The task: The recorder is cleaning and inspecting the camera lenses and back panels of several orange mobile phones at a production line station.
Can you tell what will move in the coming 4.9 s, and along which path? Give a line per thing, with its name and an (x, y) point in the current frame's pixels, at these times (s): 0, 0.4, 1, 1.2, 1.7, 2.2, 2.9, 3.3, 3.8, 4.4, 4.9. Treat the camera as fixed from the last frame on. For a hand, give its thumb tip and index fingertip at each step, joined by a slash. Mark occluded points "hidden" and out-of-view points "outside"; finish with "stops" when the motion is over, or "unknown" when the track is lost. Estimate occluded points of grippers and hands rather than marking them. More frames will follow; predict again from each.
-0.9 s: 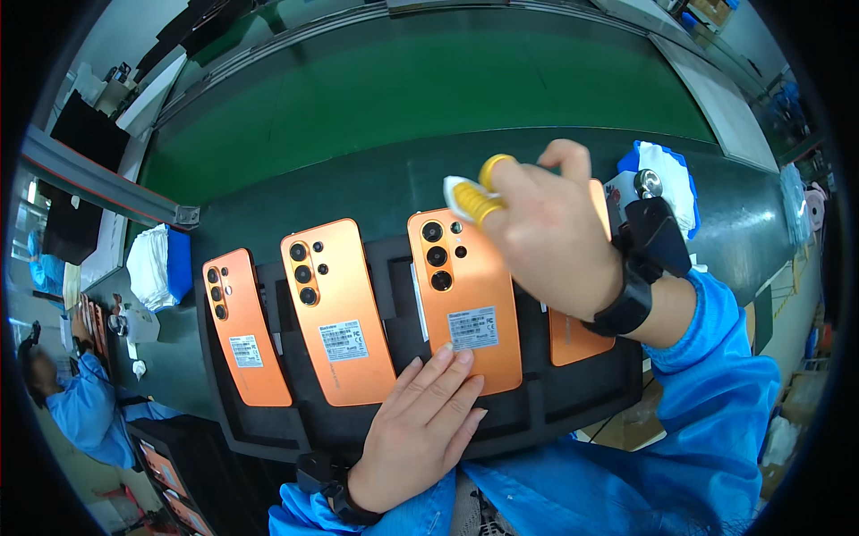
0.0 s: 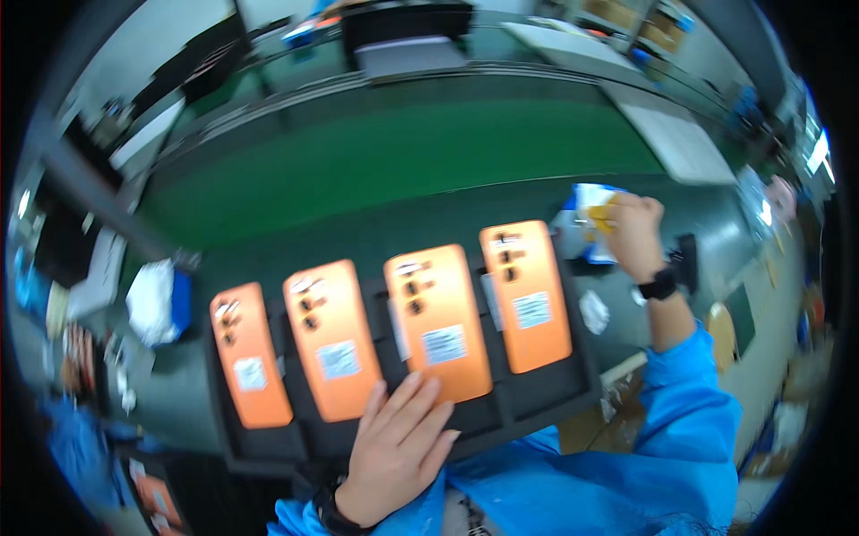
white cleaning wipe: (592, 212) (433, 213) (330, 316) (314, 295) (346, 299) (314, 321) (337, 287) (323, 248) (330, 255) (319, 268) (293, 303)
left hand: (446, 435)/(444, 404) (373, 435)/(356, 403) (391, 433)/(374, 398) (390, 433)/(374, 399) (386, 433)/(373, 398) stops
right hand: (612, 225)/(601, 218) (488, 221)/(446, 210) (363, 325)/(345, 321) (344, 297)/(341, 298) (368, 309)/(354, 310) (349, 309)/(355, 312) (368, 318)/(348, 302) (351, 277)/(335, 268) (364, 278)/(372, 281) (351, 277)/(352, 280) (328, 294)/(340, 299)

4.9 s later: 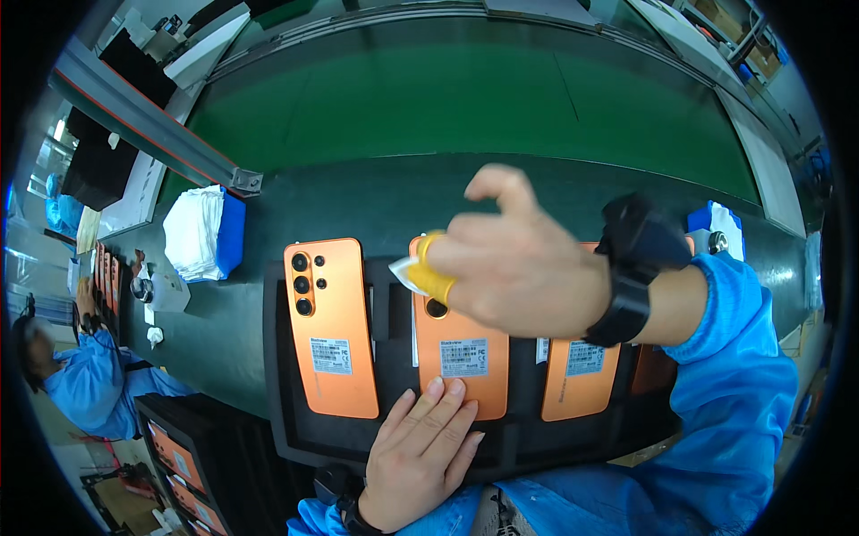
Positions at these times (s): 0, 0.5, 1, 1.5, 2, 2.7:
white cleaning wipe: (407, 273) (438, 212) (487, 203) (505, 215) (557, 353) (594, 438)
right hand: (461, 270)/(473, 278) (477, 236)/(481, 244) (518, 236)/(519, 237) (540, 243)/(517, 228) (582, 375)/(545, 319) (618, 426)/(600, 407)

